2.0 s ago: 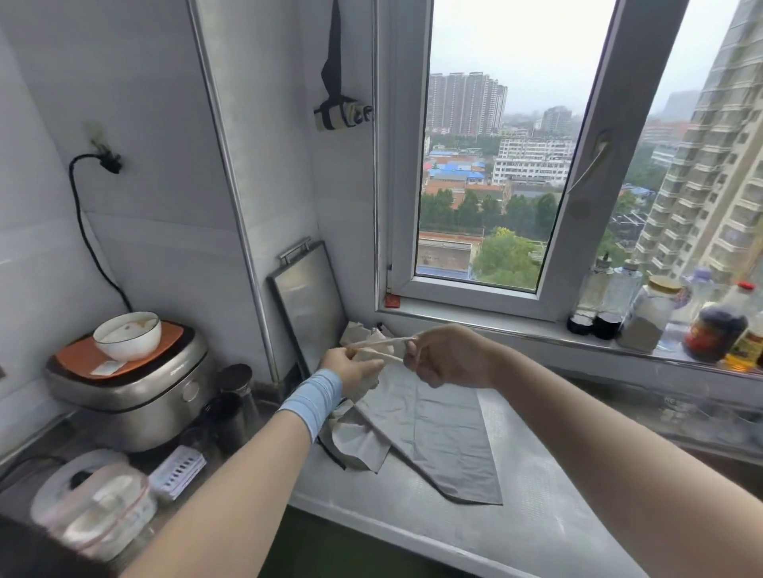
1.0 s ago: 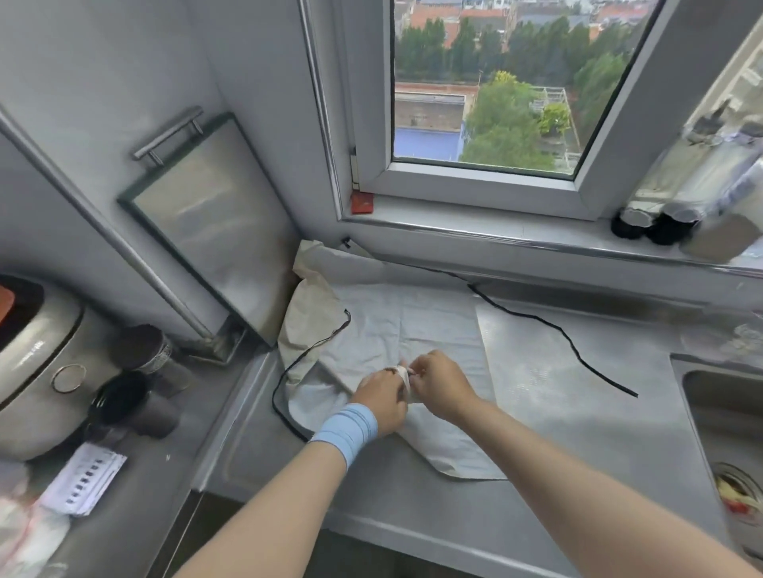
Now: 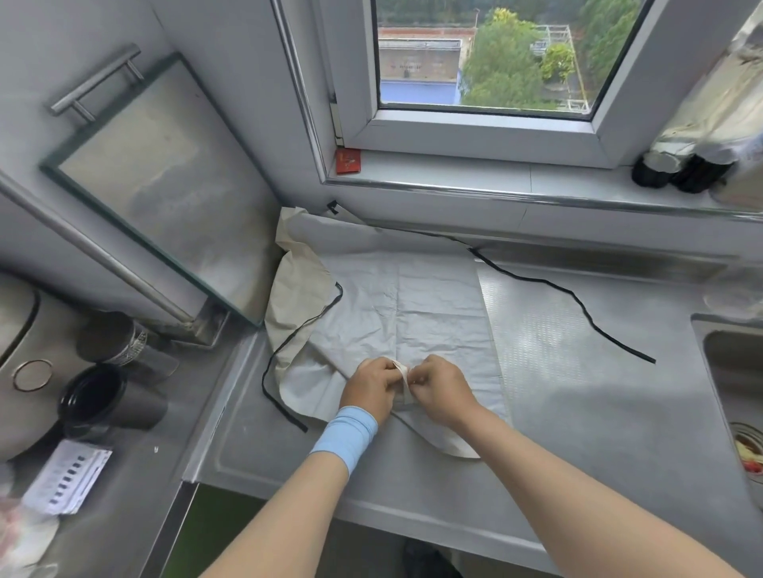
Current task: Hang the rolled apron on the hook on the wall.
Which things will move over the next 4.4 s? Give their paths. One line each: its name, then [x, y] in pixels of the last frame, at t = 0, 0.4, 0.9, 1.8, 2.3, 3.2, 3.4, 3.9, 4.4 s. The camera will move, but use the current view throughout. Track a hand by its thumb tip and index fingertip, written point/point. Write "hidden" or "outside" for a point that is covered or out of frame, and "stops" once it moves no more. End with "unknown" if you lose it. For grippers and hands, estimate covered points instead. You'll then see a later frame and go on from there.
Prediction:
rolled cream apron with white straps: [402, 387] [402, 388] [393, 390] [380, 395] [320, 265] outside outside hidden hidden
left hand: [393, 384]/[406, 381] [398, 376]/[398, 376] [393, 376]/[386, 361] [378, 407]/[372, 375] [286, 190]/[298, 222] outside unknown
right hand: [410, 385]/[402, 386] [407, 377]/[407, 379] [399, 370]/[408, 372] [351, 335]/[356, 346] [294, 158]/[294, 186] outside unknown

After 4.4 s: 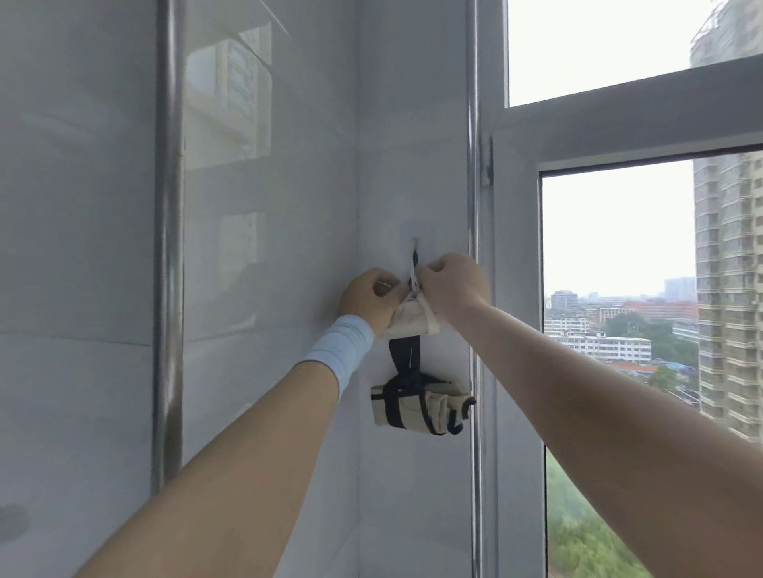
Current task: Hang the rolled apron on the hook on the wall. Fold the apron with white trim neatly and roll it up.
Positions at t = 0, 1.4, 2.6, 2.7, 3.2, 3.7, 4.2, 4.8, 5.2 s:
rolled cream apron with white straps: [412, 318] [417, 341] hidden hidden hidden hidden hidden hidden hidden
left hand: [402, 286]/[400, 289] [398, 328]/[406, 318] outside outside outside outside unknown
right hand: [428, 269]/[430, 288] [434, 325]/[430, 330] outside outside unknown

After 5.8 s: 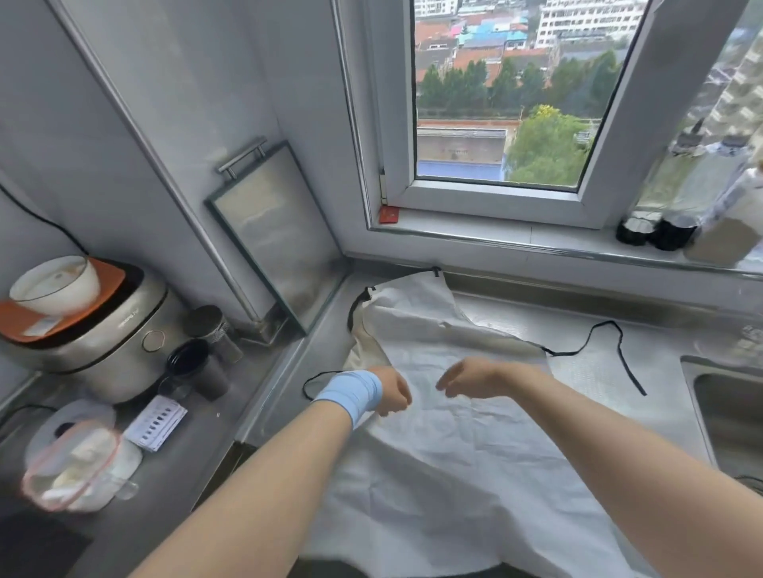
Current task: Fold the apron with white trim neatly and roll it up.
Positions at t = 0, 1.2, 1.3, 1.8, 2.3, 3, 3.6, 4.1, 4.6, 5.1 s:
beige and grey apron with black straps: [451, 429] [427, 349] [431, 341] [440, 304] [453, 321] [458, 336] [462, 346] [494, 350] [499, 361] [488, 336]
left hand: [400, 401]/[409, 404] [386, 287]/[368, 294] [383, 286]/[374, 292] [400, 221]/[389, 196] [415, 342]/[421, 318] [343, 367]/[326, 346] [354, 367]/[343, 354] [481, 414]/[483, 395] [441, 408]/[445, 379] [418, 338]/[426, 327]
right hand: [447, 397]/[437, 394] [434, 285]/[436, 285] [440, 272]/[442, 276] [479, 213]/[484, 206] [424, 339]/[422, 315] [403, 375]/[414, 363] [395, 424]/[401, 393] [482, 387]/[483, 391] [490, 420]/[478, 396] [451, 335]/[446, 313]

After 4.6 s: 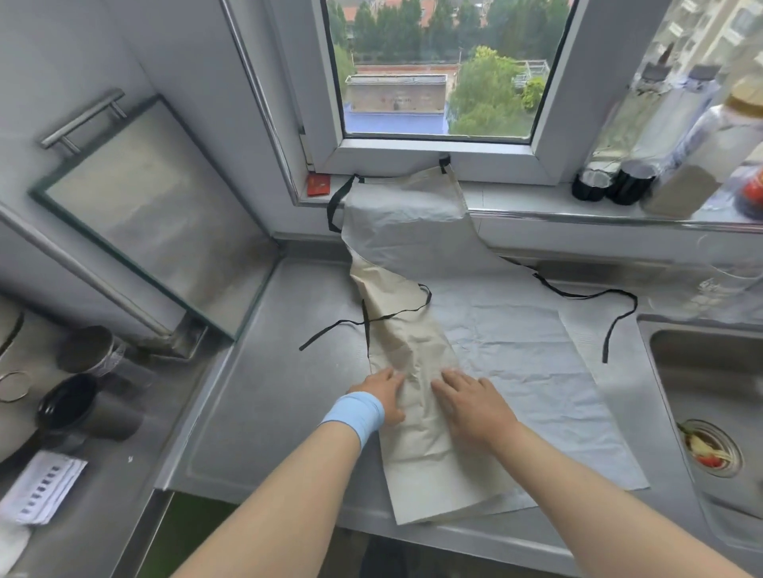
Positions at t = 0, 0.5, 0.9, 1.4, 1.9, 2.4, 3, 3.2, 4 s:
beige and grey apron with black straps: [459, 352] [448, 330] [430, 331] [457, 339] [464, 347] [467, 336] [460, 335] [461, 337] [410, 337]
left hand: [400, 412]/[402, 375] [366, 333]/[374, 318] [379, 308]/[376, 314] [463, 323]/[472, 326] [436, 345]/[448, 336] [439, 339]/[445, 334] [398, 314]/[410, 305] [395, 339]/[385, 302] [371, 345]/[359, 306]
right hand: [454, 416]/[439, 389] [403, 325]/[396, 299] [410, 283]/[405, 289] [497, 294]/[490, 277] [498, 344]/[508, 334] [465, 361]/[465, 363] [441, 328]/[423, 305] [426, 341]/[428, 307] [408, 349]/[399, 312]

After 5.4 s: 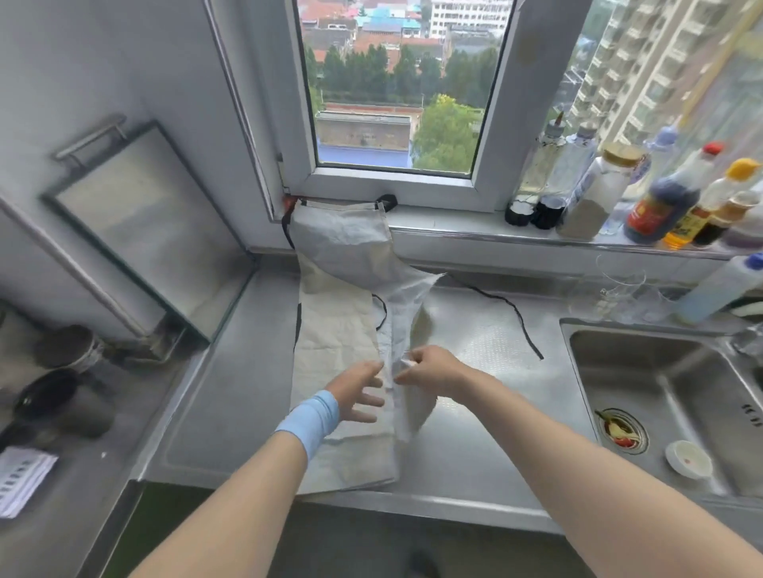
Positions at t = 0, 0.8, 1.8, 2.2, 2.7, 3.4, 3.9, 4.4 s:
beige and grey apron with black straps: [358, 340] [320, 363] [325, 335] [328, 328] [326, 330] [331, 331] [335, 318] [348, 312]
left hand: [382, 363]/[385, 369] [264, 409]/[265, 401] [283, 294]/[288, 299] [282, 282]/[284, 285] [293, 315]/[305, 303] [326, 299]/[336, 299] [361, 259]/[352, 264] [354, 250]/[353, 245]
right hand: [396, 381]/[407, 381] [332, 413]/[328, 404] [330, 289]/[325, 284] [332, 296]/[326, 297] [329, 297]/[314, 279] [377, 291]/[385, 288] [354, 275]/[358, 279] [379, 283]/[376, 285]

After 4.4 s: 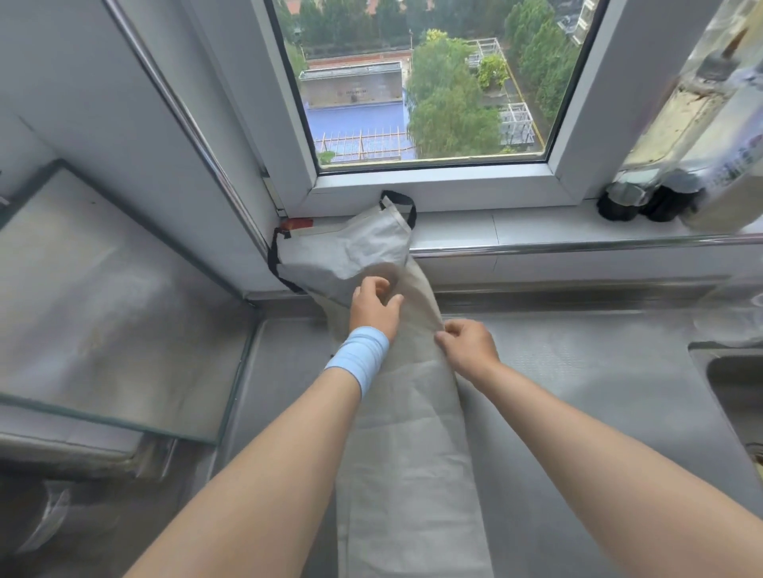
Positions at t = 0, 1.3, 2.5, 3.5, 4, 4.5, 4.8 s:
beige and grey apron with black straps: [399, 387] [426, 442] [416, 523] [391, 454] [392, 468] outside [397, 538]
left hand: [396, 298]/[391, 289] outside [351, 510]/[360, 495] [374, 497]/[391, 466] outside/[402, 527] outside/[356, 573] [342, 511]/[328, 512]
right hand: [434, 336]/[430, 338] outside [461, 478]/[459, 483] [441, 490]/[415, 450] [474, 559]/[484, 549] outside [434, 491]/[437, 484]

